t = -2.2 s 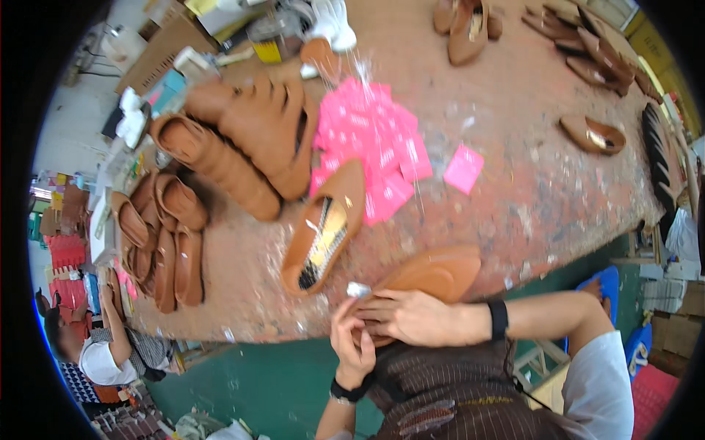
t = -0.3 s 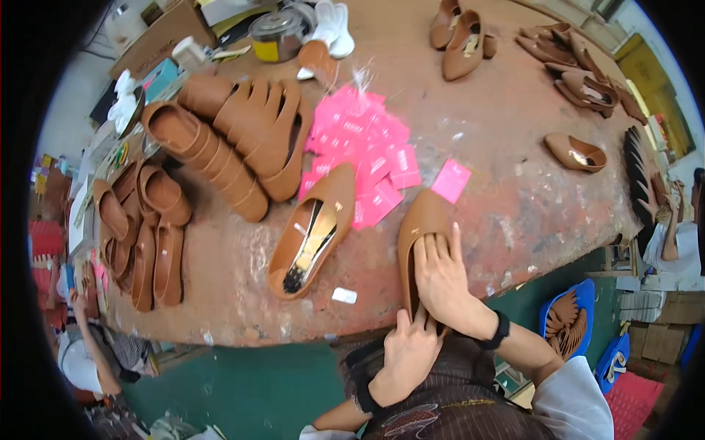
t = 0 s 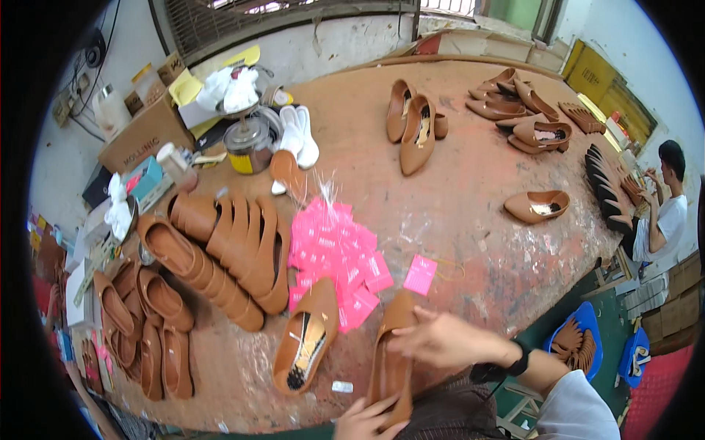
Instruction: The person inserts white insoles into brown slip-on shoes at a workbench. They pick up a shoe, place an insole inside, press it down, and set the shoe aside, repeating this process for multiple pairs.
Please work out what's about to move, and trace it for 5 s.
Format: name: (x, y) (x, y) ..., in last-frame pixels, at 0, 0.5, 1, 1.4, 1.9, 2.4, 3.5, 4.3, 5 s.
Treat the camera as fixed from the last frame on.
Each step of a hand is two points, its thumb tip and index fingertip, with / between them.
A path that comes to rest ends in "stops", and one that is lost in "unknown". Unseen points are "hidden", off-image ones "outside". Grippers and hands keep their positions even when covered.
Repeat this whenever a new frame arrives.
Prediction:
brown slip-on shoe: (392, 357) hidden hidden hidden hidden hidden (163, 317) stops
brown slip-on shoe: (418, 134) (427, 133) (457, 206) stops
brown slip-on shoe: (398, 110) (398, 110) (398, 110) (398, 110) (398, 110) (381, 153) (453, 237) (471, 246) (417, 385)
brown slip-on shoe: (441, 125) (440, 120) (439, 116) (421, 162) (421, 219) stops
brown slip-on shoe: (536, 206) (536, 206) (536, 206) (536, 206) (518, 214) (485, 245) stops
stack of white and brown insoles: (295, 137) (295, 137) (311, 133) (298, 138) (308, 144) (281, 115) (397, 290) (390, 277) (390, 277)
white and brown insole: hidden hidden hidden hidden hidden hidden hidden (569, 313) (513, 351)
left hand: (395, 428)/(394, 404) (145, 351)/(131, 334) (322, 160)/(302, 140) (315, 165)/(296, 140) (316, 176)/(307, 152) (273, 119)/(266, 95) (358, 316)/(344, 267) (455, 277)/(447, 247) (426, 415)/(418, 401)
right hand: (414, 336)/(401, 327) (430, 122)/(444, 104) (422, 123)/(421, 119) (440, 188)/(442, 183) (513, 219)/(515, 217) (383, 173)/(387, 169) (446, 334)/(404, 332) (568, 312)/(555, 314) (522, 332)/(493, 321)

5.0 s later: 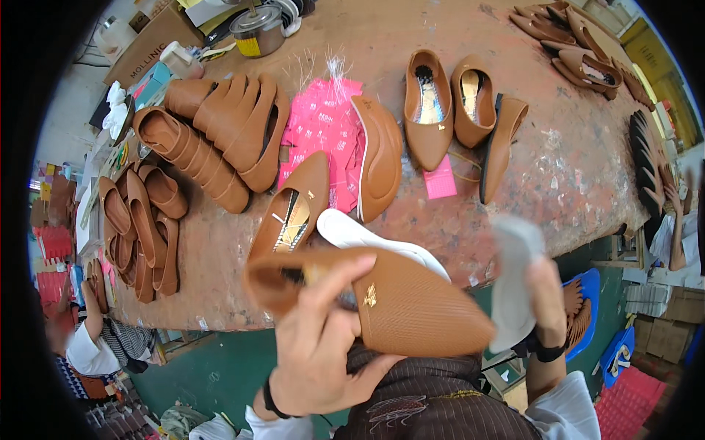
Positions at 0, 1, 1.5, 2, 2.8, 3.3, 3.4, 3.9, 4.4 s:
brown slip-on shoe: (372, 300) (352, 294) (354, 295) (362, 292) (398, 251) (402, 247) (401, 249) (393, 266) hidden
white and brown insole: (514, 284) (376, 290) (379, 292) (375, 285) (396, 264) (405, 258) (404, 262) (395, 276) hidden
white and brown insole: (380, 242) (380, 242) (380, 242) (380, 242) (380, 242) (380, 242) (380, 242) (380, 242) (392, 193)
left hand: (392, 345)/(379, 323) (356, 333)/(280, 299) (348, 337)/(297, 288) (320, 309)/(307, 298) (412, 331)/(409, 309) (414, 332)/(410, 308) (414, 332)/(410, 309) (402, 346)/(403, 325) (142, 255)/(125, 226)
right hand: (530, 262)/(496, 239) (342, 325)/(328, 309) (332, 325)/(319, 308) (358, 314)/(348, 299) (399, 252)/(394, 233) (415, 299)/(408, 254) (411, 276)/(406, 239) (404, 261)/(399, 246) (377, 212)/(377, 208)

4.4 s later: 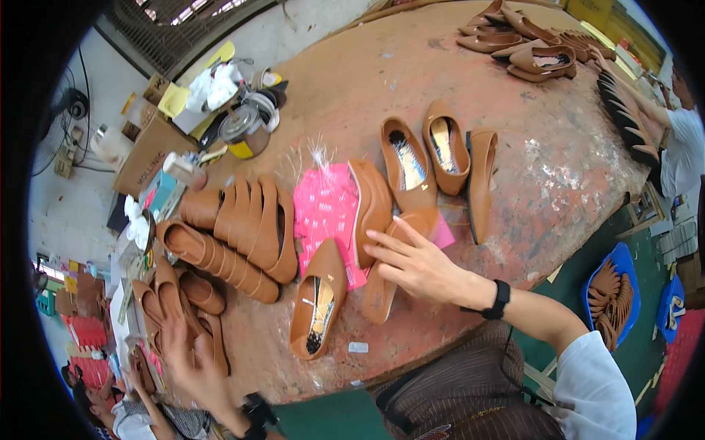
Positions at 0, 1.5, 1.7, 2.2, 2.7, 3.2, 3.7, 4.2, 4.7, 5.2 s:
brown slip-on shoe: (409, 168) (391, 343) (391, 344) (396, 339) (406, 312) (411, 300) (417, 297) (423, 294) (420, 293) (413, 302)
white and brown insole: (397, 262) (405, 331) (402, 335) (400, 332) (397, 315) (403, 315) (409, 316) (416, 313) (415, 312) (410, 326)
left hand: (199, 340)/(180, 319) (389, 380)/(316, 364) (393, 382)/(319, 361) (361, 366)/(352, 351) (425, 366)/(390, 343) (447, 353)/(384, 327) (450, 354)/(383, 327) (447, 350)/(383, 323) (446, 351)/(387, 321) (434, 358)/(400, 324)
right hand: (395, 274)/(393, 271) (377, 371)/(365, 360) (377, 371)/(366, 361) (373, 377)/(357, 369) (407, 274)/(403, 241) (417, 318)/(400, 298) (410, 318)/(400, 291) (404, 305)/(402, 273) (402, 308)/(402, 277) (407, 307)/(416, 295)

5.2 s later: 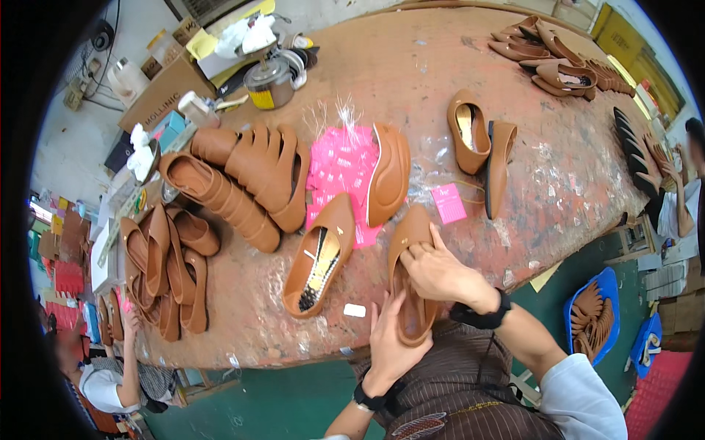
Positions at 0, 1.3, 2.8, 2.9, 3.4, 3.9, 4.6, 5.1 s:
brown slip-on shoe: (498, 167) (498, 167) (394, 306) (389, 306) (399, 311) (403, 306) (437, 272) (435, 268)
white and brown insole: hidden (391, 193) (459, 286) (439, 288) (417, 303) (421, 297) (440, 275) (435, 276)
white and brown insole: hidden (449, 225) (416, 194) stops
left hand: (429, 334)/(401, 292) (405, 212)/(395, 188) (370, 342)/(366, 317) (374, 340)/(356, 311) (403, 351)/(323, 312) (377, 330)/(366, 308) (447, 343)/(442, 318) (450, 340)/(445, 312)
right hand: (409, 276)/(418, 267) (490, 179)/(461, 171) (438, 316)/(423, 307) (415, 319)/(398, 310) (388, 334)/(375, 320) (383, 343)/(361, 332) (444, 251)/(442, 226) (441, 268)/(429, 246)

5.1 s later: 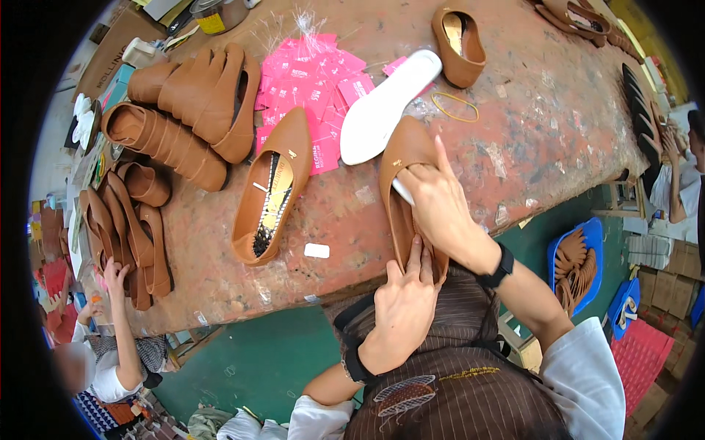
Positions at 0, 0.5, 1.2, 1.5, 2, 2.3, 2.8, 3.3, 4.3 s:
brown slip-on shoe: (458, 47) (458, 47) (458, 47) (458, 47) (458, 47) (458, 47) (453, 45) (372, 221) (342, 253)
brown slip-on shoe: (412, 198) (419, 193) (417, 194) (419, 197) (91, 226) (154, 213) (158, 220) stops
white and brown insole: (388, 108) (388, 108) (388, 108) (388, 108) (382, 112) (397, 100) (580, 186) (522, 66) (417, 176)
left hand: (430, 286)/(424, 253) (429, 292)/(424, 264) (432, 291)/(428, 261) (432, 284)/(430, 254) (130, 310)/(106, 306) (143, 176)/(120, 146) (475, 84)/(464, 70) (362, 308)/(353, 297) (328, 298)/(320, 288)
right hand: (418, 200)/(404, 172) (431, 242)/(428, 194) (415, 195)/(419, 178) (410, 185)/(413, 187) (393, 127)/(415, 83) (401, 125)/(442, 68) (572, 202)/(569, 148) (511, 62)/(477, 52) (411, 219)/(387, 174)

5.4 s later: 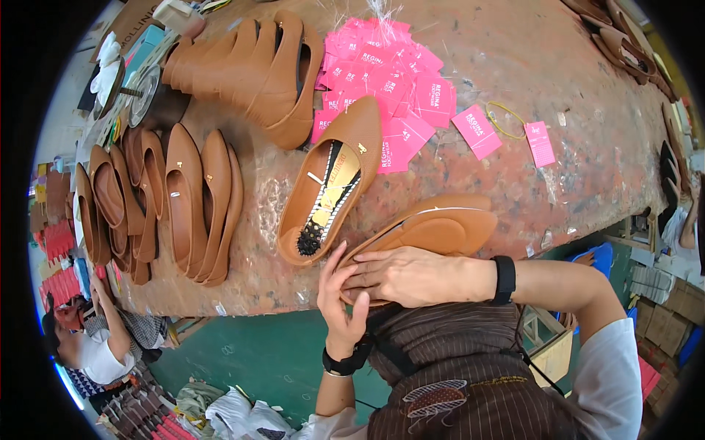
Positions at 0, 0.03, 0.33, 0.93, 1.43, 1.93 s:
brown slip-on shoe: (408, 251) (408, 251) (403, 254) (442, 211) stops
white and brown insole: (421, 242) (422, 242) (411, 241) (449, 256) (438, 232) (439, 232)
left hand: (372, 293)/(347, 262) (365, 288)/(350, 264) (365, 282)/(349, 268) (450, 310)/(442, 292) (457, 305)/(448, 283) (455, 306)/(448, 290)
right hand: (376, 304)/(350, 290) (373, 303)/(348, 287) (404, 282)/(383, 266) (458, 282)/(455, 258) (438, 227)/(437, 188) (442, 228)/(446, 192)

